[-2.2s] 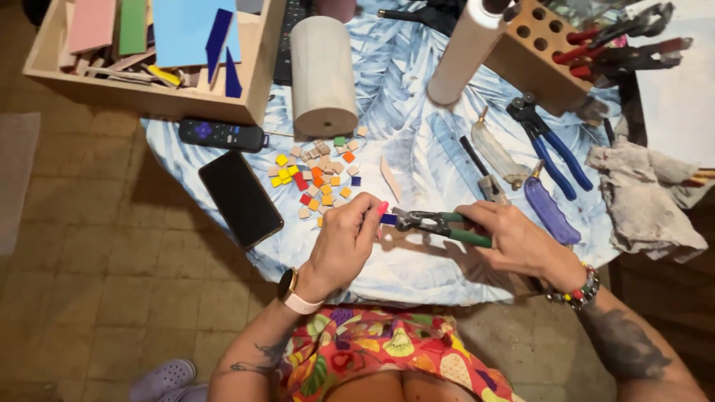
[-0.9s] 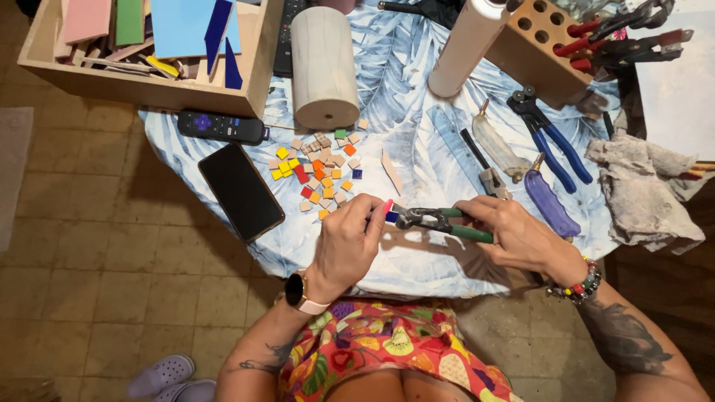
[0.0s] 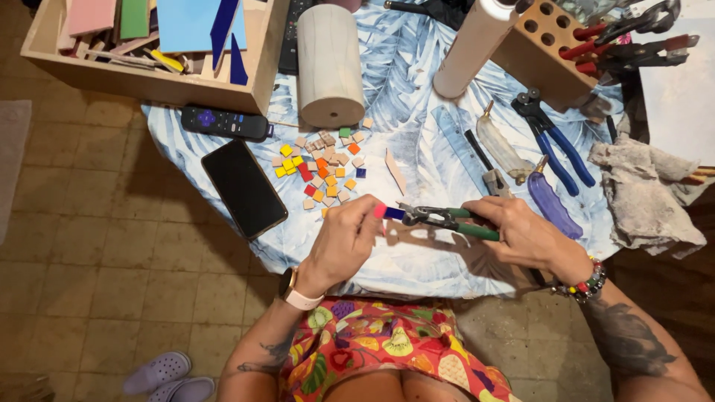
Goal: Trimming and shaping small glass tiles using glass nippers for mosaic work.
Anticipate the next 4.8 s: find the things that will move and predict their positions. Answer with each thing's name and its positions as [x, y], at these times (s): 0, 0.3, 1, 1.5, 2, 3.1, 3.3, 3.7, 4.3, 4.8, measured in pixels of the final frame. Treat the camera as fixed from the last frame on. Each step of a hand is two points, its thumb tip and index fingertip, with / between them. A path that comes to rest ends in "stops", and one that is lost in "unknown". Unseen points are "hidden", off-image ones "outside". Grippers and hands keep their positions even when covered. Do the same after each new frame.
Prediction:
green-handled nippers: [447, 220] [448, 221] [446, 223] [446, 220] [448, 218] [452, 206] [455, 200] stops
small dark blue tile: [393, 213] [398, 215] [396, 217] [396, 221] [398, 215] [404, 202] [407, 195] stops
left hand: [382, 206]/[386, 221] [387, 210]/[388, 233] [388, 210]/[390, 234] [394, 211]/[393, 227] [394, 207]/[393, 220] [403, 193]/[402, 209] [404, 185]/[404, 202] stops
right hand: [473, 233]/[458, 211] [474, 233]/[460, 213] [477, 239]/[455, 211] [473, 230]/[456, 205] [473, 227]/[458, 204] [477, 223]/[463, 194] [477, 216]/[466, 189] [477, 215]/[468, 188] stops

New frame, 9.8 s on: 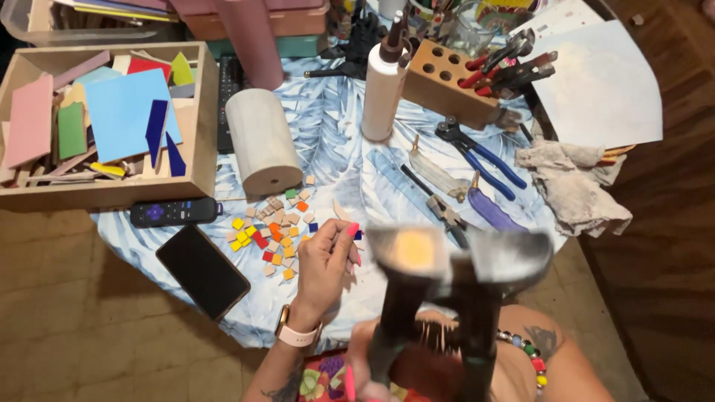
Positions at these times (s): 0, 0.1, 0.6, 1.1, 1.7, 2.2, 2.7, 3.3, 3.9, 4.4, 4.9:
green-handled nippers: hidden hidden [417, 215] [407, 232] [406, 231] [409, 232] [413, 236] [417, 226] [408, 230] stops
small dark blue tile: [357, 234] [359, 233] [341, 235] [351, 240] [353, 240] [357, 240] [362, 242] [356, 245] [359, 247] [357, 246] [354, 243]
left hand: [350, 225]/[359, 238] [350, 225]/[359, 238] [334, 228]/[343, 241] [347, 231]/[353, 246] [350, 232]/[353, 247] [353, 231]/[357, 246] [358, 234]/[363, 248] [346, 233]/[361, 248] [350, 240]/[355, 246] [351, 239]/[354, 246] [336, 236]/[351, 246]

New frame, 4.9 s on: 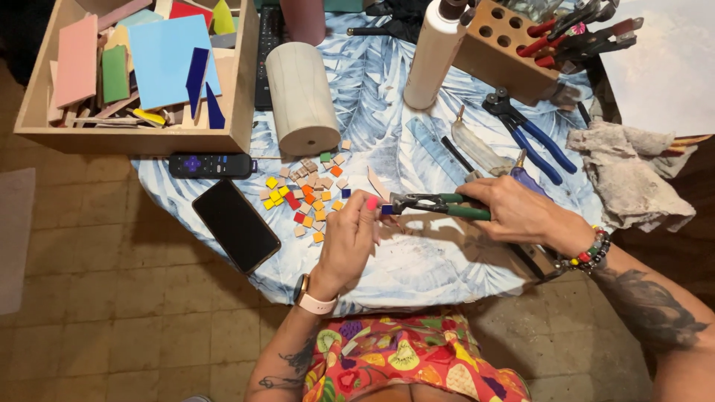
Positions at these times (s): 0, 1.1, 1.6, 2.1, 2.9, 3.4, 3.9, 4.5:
left hand: [370, 200]/[383, 212] [378, 202]/[395, 226] [380, 205]/[396, 225] [382, 205]/[396, 223] [381, 206]/[396, 226] [382, 205]/[388, 227] stops
right hand: [462, 221]/[458, 203] [463, 221]/[464, 208] [462, 220]/[467, 209] [462, 219]/[460, 203] [458, 217]/[472, 213] [468, 228]/[452, 203] stops

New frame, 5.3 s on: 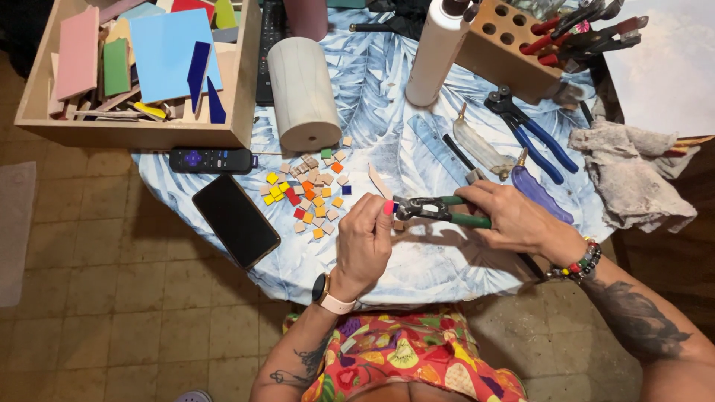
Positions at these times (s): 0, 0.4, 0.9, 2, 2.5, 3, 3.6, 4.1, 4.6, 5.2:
green-handled nippers: [441, 209] [443, 208] [449, 209] [470, 218] [482, 205] [460, 213] [466, 209] [464, 207] [460, 213] [442, 203]
small dark blue tile: [395, 208] [394, 210] hidden hidden [380, 204] [371, 199] [323, 188] hidden hidden hidden
pointed blue tile shard with beige back: [379, 180] [379, 180] [379, 180] [379, 180] [379, 180] [379, 180] [379, 180] [379, 180] [383, 196] [376, 205]
left hand: [387, 202]/[388, 227] [385, 205]/[387, 229] [352, 201]/[354, 217] [400, 235]/[395, 221] [373, 204]/[381, 191] [356, 194]/[379, 188] [345, 193]/[344, 172] [376, 189]/[378, 185] [374, 207]/[381, 187] [384, 209]/[379, 202]
right hand: [461, 226]/[454, 197] [463, 222]/[456, 200] [463, 237]/[456, 207] [469, 249]/[467, 223] [465, 229]/[455, 243] [450, 237]/[448, 238] [455, 236]/[456, 244] [457, 236]/[459, 246] [461, 241]/[460, 217] [455, 231]/[450, 198]

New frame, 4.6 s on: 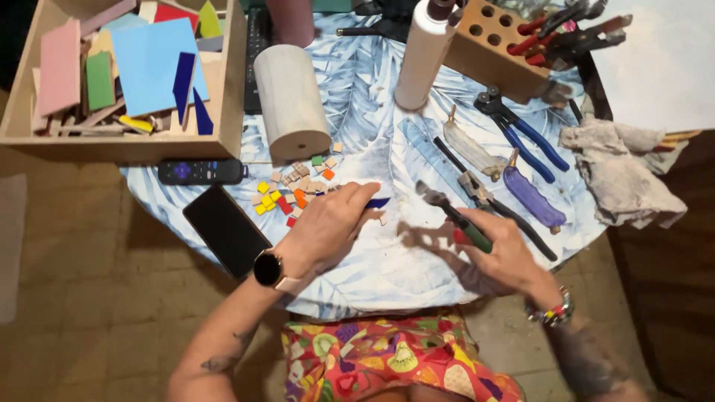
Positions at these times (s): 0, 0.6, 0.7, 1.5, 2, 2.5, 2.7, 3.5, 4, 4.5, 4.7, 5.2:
green-handled nippers: [455, 216] [437, 207] [437, 207] [435, 212] [437, 210] [437, 212] [438, 212] [439, 214] [436, 209] stops
pointed blue tile shard with beige back: [377, 203] [367, 214] [371, 215] [376, 220] stops
left hand: [368, 213]/[374, 194] [378, 216]/[373, 209] [378, 210]/[377, 204] [377, 212]/[379, 210] [378, 214]/[380, 212] stops
right hand: [457, 244]/[455, 220] [451, 234]/[444, 202] [453, 231]/[448, 199] [458, 233]/[447, 199] [459, 230]/[448, 198] [455, 232]/[449, 204] [455, 233]/[447, 205] [457, 230]/[451, 209] [462, 228]/[451, 199] [471, 226]/[452, 201] [469, 227]/[455, 204] [462, 219]/[462, 212]

